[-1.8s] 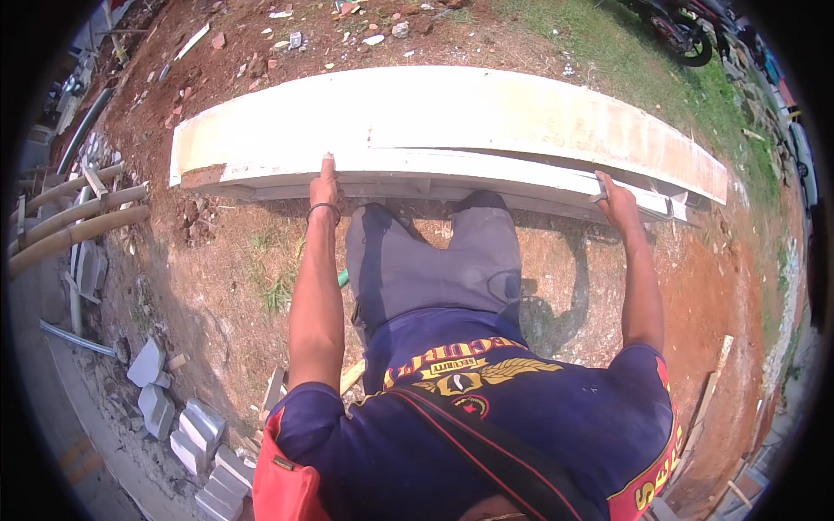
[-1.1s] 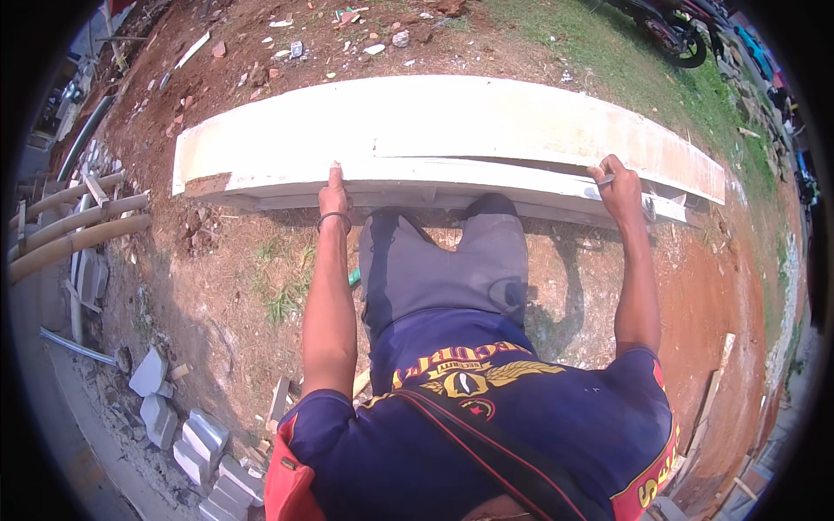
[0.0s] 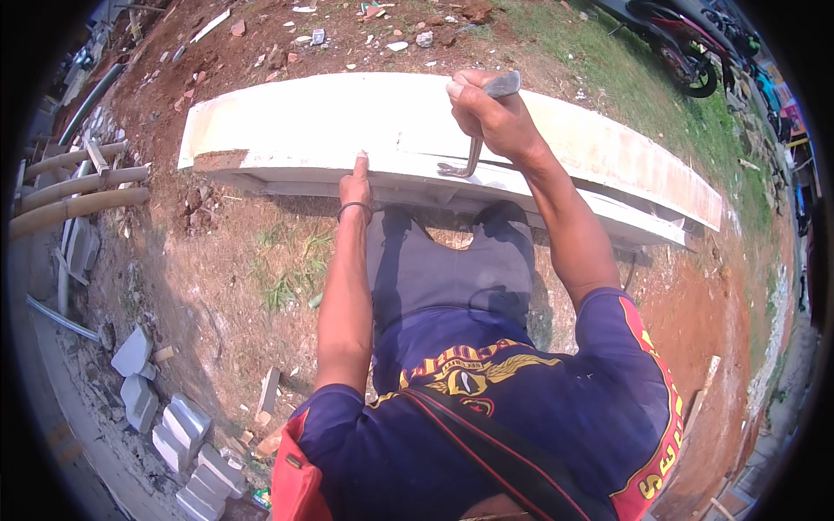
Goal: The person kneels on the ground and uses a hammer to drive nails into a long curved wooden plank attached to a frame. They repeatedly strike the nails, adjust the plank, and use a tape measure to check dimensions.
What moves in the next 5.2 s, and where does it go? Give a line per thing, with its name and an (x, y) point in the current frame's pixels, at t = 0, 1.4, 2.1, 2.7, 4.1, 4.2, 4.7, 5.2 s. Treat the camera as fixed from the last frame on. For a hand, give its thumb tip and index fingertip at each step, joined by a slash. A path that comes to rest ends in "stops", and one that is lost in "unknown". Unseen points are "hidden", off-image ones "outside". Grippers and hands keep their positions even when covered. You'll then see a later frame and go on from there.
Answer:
metal crowbar: (477, 130) (453, 119) (350, 109) (433, 129) (274, 108) (316, 104) (271, 105) (275, 105)
long white wooden frame with plywood plank: (443, 167) (412, 171) (397, 162) (397, 163) (348, 158) (353, 156) (345, 159) (361, 155)
left hand: (361, 152)/(367, 179) (369, 180)/(371, 186) (331, 151)/(330, 178) (331, 154)/(321, 162) (277, 151)/(288, 172) (276, 151)/(287, 170) stops
right hand: (450, 87)/(478, 117) (434, 55)/(456, 75) (307, 64)/(327, 85) (476, 80)/(485, 104) (240, 66)/(256, 75) (312, 49)/(326, 64) (214, 77)/(229, 88) (234, 63)/(241, 76)

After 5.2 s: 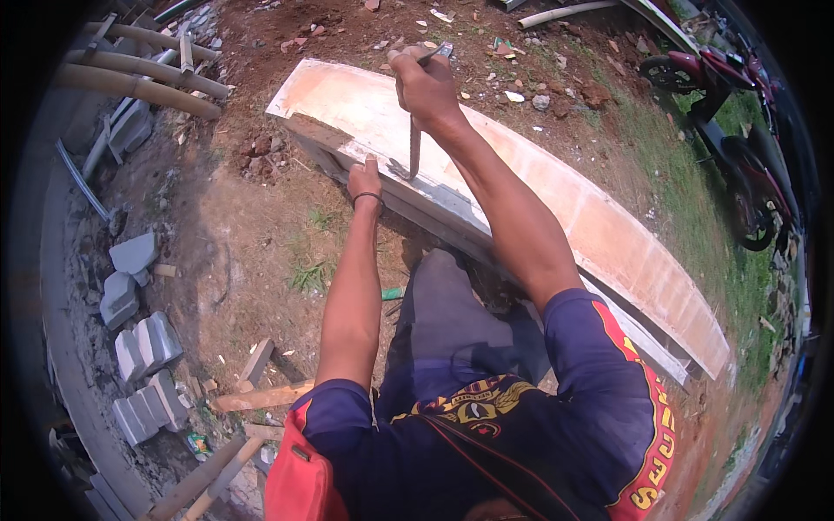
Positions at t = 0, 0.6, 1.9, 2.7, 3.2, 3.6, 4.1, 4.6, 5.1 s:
metal crowbar: (416, 120) (477, 163) (353, 94) (333, 97) (387, 126) (388, 117) (325, 98) (375, 194) (355, 290)
long white wooden frame with plywood plank: (476, 215) (472, 220) (411, 185) (404, 177) (427, 194) stops
left hand: (371, 151)/(368, 171) (389, 156)/(389, 149) (390, 167)/(392, 183) (388, 164)/(391, 180) (328, 147)/(332, 147) (320, 156)/(323, 159) (376, 190)/(375, 186) (360, 185)/(384, 185) (355, 276)/(350, 292)
right hand: (394, 53)/(396, 71) (520, 122)/(525, 142) (344, 33)/(350, 48) (293, 48)/(303, 64) (406, 87)/(417, 106) (390, 68)/(407, 93) (295, 45)/(311, 67) (389, 250)/(385, 229) (451, 307)/(446, 296)

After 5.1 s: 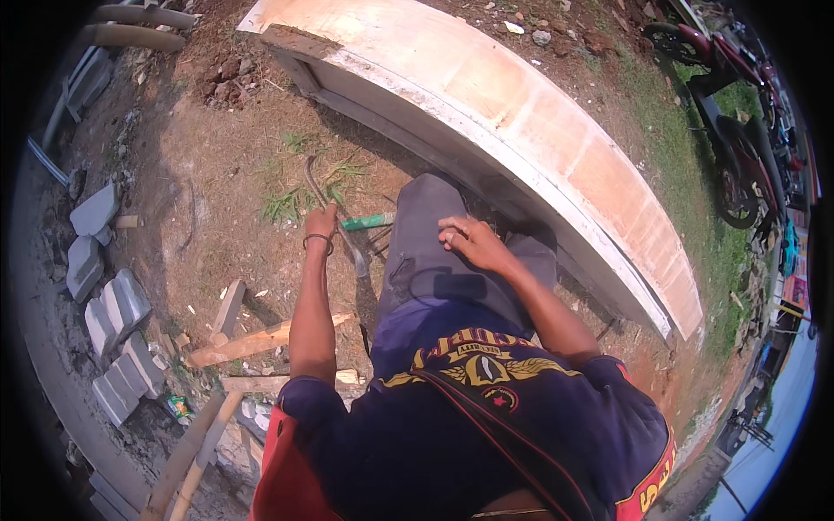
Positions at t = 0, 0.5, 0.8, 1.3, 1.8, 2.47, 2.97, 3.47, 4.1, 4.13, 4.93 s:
wooden-handled hatchet hammer: hidden (608, 337) (608, 337) (608, 337) (608, 337) (616, 333) (619, 331) (640, 330) (639, 331) (647, 337) (657, 329)
long white wooden frame with plywood plank: (508, 159) (508, 159) (576, 216) (596, 235) (598, 243) (570, 245) (553, 247) (583, 245) (597, 255) stops
left hand: (334, 203)/(328, 221) (336, 229)/(322, 237) (503, 172)/(492, 156) (545, 199)/(547, 175) (535, 203)/(545, 175) (501, 201)/(511, 158) (496, 201)/(502, 152) (523, 206)/(533, 170) (533, 212)/(540, 182) stops
right hand: (448, 236)/(440, 225) (493, 280)/(495, 273) (555, 288)/(556, 283) (496, 336)/(494, 340) (513, 334)/(511, 336) (587, 334)/(589, 339) (597, 333)/(594, 335) (592, 339)/(597, 346) (609, 341)/(611, 348) (618, 346)/(617, 353) (635, 346)/(638, 355)

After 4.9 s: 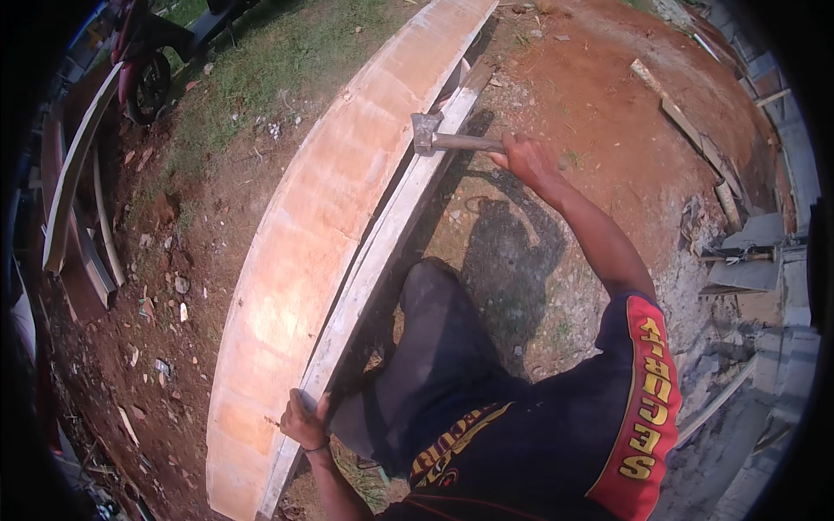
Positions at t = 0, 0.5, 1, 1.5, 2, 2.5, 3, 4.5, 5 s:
wooden-handled hatchet hammer: (459, 142) (499, 115) (523, 86) (524, 56) (513, 73) (506, 87) (437, 42) (484, 205) hidden
right hand: (496, 151)/(511, 137) (525, 124)/(539, 119) (535, 108)/(549, 112) (528, 86)/(540, 74) (522, 88)/(534, 80) (513, 109)/(526, 98) (465, 55)/(472, 44) (490, 195)/(501, 192) (446, 133)/(441, 125)

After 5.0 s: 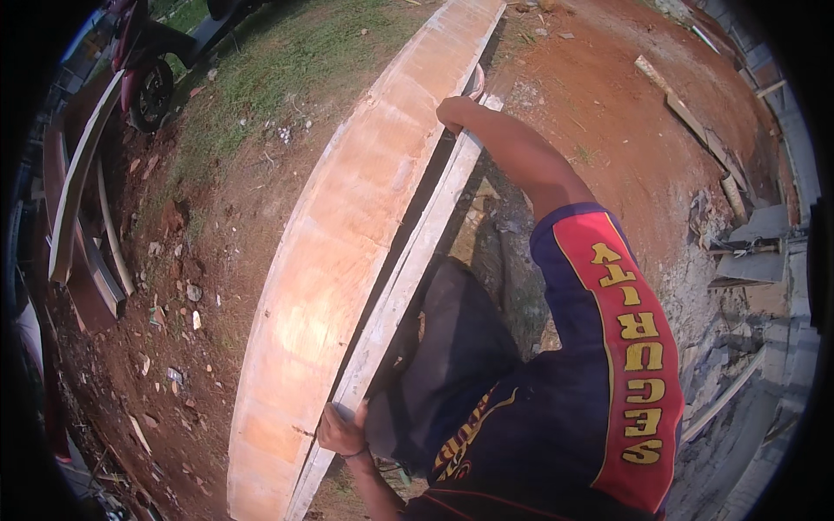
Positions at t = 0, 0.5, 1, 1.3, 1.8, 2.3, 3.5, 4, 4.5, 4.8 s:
wooden-handled hatchet hammer: hidden hidden hidden hidden (505, 270) (507, 244) (317, 507) (313, 510) (304, 520) outside
long white wooden frame with plywood plank: (407, 267) (405, 270) (398, 271) (395, 296) (370, 342) (351, 387) (315, 419) (314, 439) (303, 441) (301, 442)
left hand: (367, 399)/(330, 405) (373, 402)/(334, 408) (373, 403)/(332, 406) (341, 412)/(328, 408) (327, 410)/(326, 409) (334, 388)/(338, 403) (330, 372)/(330, 376) (299, 429)/(306, 434) (295, 421)/(304, 428) (296, 422)/(304, 424)
right hand: (462, 135)/(456, 127) (458, 133)/(461, 123) (423, 117)/(426, 123) (416, 180)/(421, 183) (493, 254)/(497, 245) (499, 260)/(502, 257) (319, 515)/(330, 512) (319, 518)/(327, 514) outside outside

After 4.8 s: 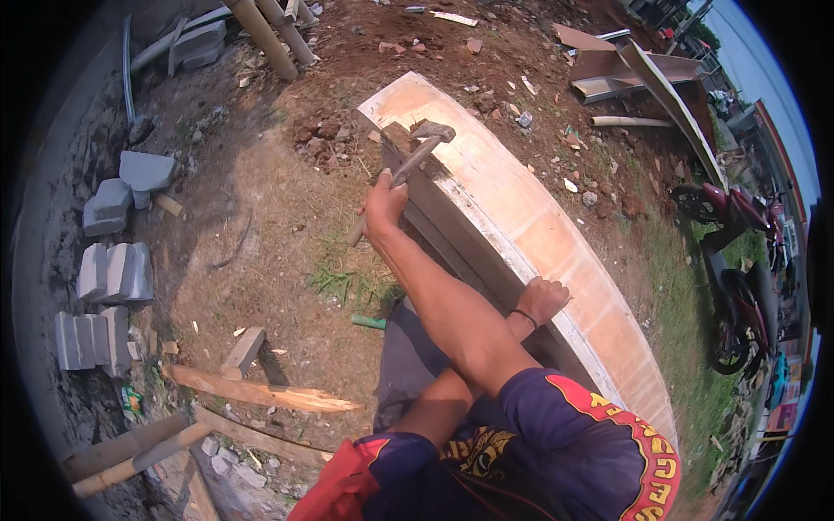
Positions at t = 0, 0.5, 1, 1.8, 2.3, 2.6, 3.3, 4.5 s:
wooden-handled hatchet hammer: (405, 168) (339, 180) (365, 223) (453, 215) (441, 208) (442, 197) (424, 218) (415, 200)
right hand: (383, 171)/(380, 185) (351, 218)/(363, 211) (368, 240)/(371, 251) (447, 216)/(430, 235) (434, 216)/(422, 237) (437, 211)/(429, 235) (428, 226)/(420, 250) (406, 200)/(387, 222)

